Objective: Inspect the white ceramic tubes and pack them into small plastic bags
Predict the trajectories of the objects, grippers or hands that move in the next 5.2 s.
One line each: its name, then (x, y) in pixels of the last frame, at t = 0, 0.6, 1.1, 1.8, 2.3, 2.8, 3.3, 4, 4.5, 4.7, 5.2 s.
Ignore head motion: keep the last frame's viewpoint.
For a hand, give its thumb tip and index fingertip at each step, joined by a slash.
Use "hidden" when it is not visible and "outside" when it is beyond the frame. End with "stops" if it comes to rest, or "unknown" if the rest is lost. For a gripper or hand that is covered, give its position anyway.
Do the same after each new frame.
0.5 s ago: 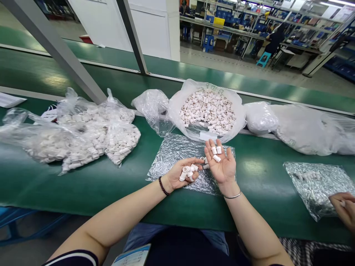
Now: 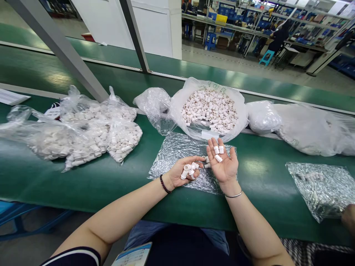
handful of white ceramic tubes: (189, 171) (190, 168) (190, 167) (190, 167) (192, 174) (190, 169) (190, 168) (185, 159) (188, 165) stops
few white ceramic tubes: (219, 153) (221, 152) (222, 153) (221, 155) (219, 154) (213, 163) hidden hidden hidden hidden hidden
left hand: (200, 159)/(206, 160) (198, 158)/(203, 158) (198, 157)/(202, 157) (198, 157)/(203, 157) (203, 166)/(208, 159) (198, 159)/(202, 154) (198, 160)/(202, 152) (189, 151)/(191, 147) (194, 154)/(196, 153) stops
right hand: (233, 147)/(221, 140) (234, 147)/(222, 139) (234, 147)/(222, 139) (232, 147)/(223, 143) (234, 147)/(223, 143) (234, 147)/(225, 145) (205, 156)/(200, 152) (203, 181)/(207, 175) (211, 166)/(214, 162) (213, 162)/(214, 160) (218, 170)/(225, 167)

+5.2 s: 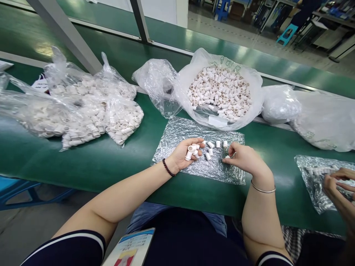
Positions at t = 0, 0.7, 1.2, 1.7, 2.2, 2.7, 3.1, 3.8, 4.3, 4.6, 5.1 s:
handful of white ceramic tubes: (192, 151) (192, 149) (191, 150) (196, 149) (197, 148) (195, 147) (195, 146) (196, 148) (198, 149) (195, 143) (186, 134)
left hand: (200, 142)/(202, 141) (193, 137)/(201, 136) (193, 137)/(205, 133) (192, 137)/(206, 132) (191, 135)/(205, 132) (189, 134)/(203, 130) (188, 133)/(201, 127) (190, 134)/(204, 130) (192, 136)/(206, 133) (186, 131)/(201, 127) (176, 125)/(188, 120)
right hand: (224, 159)/(231, 156) (201, 152)/(200, 143) (195, 157)/(193, 147) (198, 156)/(199, 141) (198, 156)/(215, 135) (198, 154)/(212, 136) (199, 154)/(208, 137) (194, 159)/(204, 139) (193, 160)/(201, 138) (207, 152)/(216, 133) (219, 143)/(224, 127)

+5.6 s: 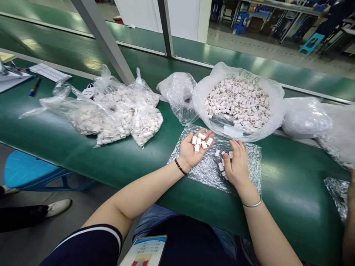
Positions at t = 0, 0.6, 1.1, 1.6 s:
handful of white ceramic tubes: (201, 142) (207, 148) (209, 150) (210, 152)
left hand: (193, 132)/(205, 128) (201, 136)/(214, 134) (203, 138)/(219, 136) (202, 136)/(221, 138)
right hand: (225, 154)/(230, 141) (214, 163)/(215, 149) (216, 161)/(220, 147) (217, 161)/(219, 148)

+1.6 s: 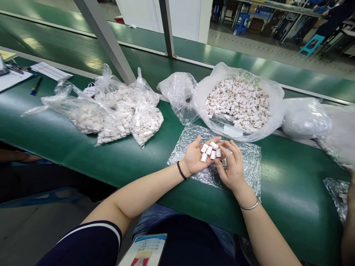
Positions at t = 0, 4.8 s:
handful of white ceramic tubes: (210, 151) (243, 155)
left hand: (202, 135)/(221, 137) (206, 144)/(212, 148)
right hand: (217, 160)/(219, 147) (245, 148)/(243, 147)

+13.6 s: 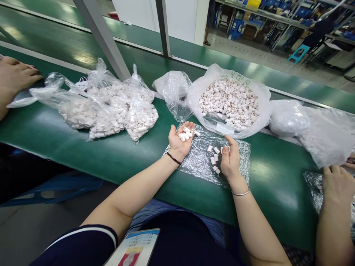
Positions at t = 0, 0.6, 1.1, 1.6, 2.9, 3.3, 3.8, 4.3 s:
handful of white ceramic tubes: (187, 134) (196, 142) (201, 150) stops
left hand: (173, 124)/(188, 120) (179, 125)/(196, 123) (198, 127)/(203, 127) (197, 139)/(198, 135) (192, 129)/(194, 131) stops
right hand: (225, 148)/(225, 136) (216, 149)/(217, 138) (210, 151)/(212, 141) (210, 152)/(210, 143) (193, 164)/(191, 155) (239, 122)/(239, 115) (224, 117)/(228, 113) (223, 112)/(227, 113)

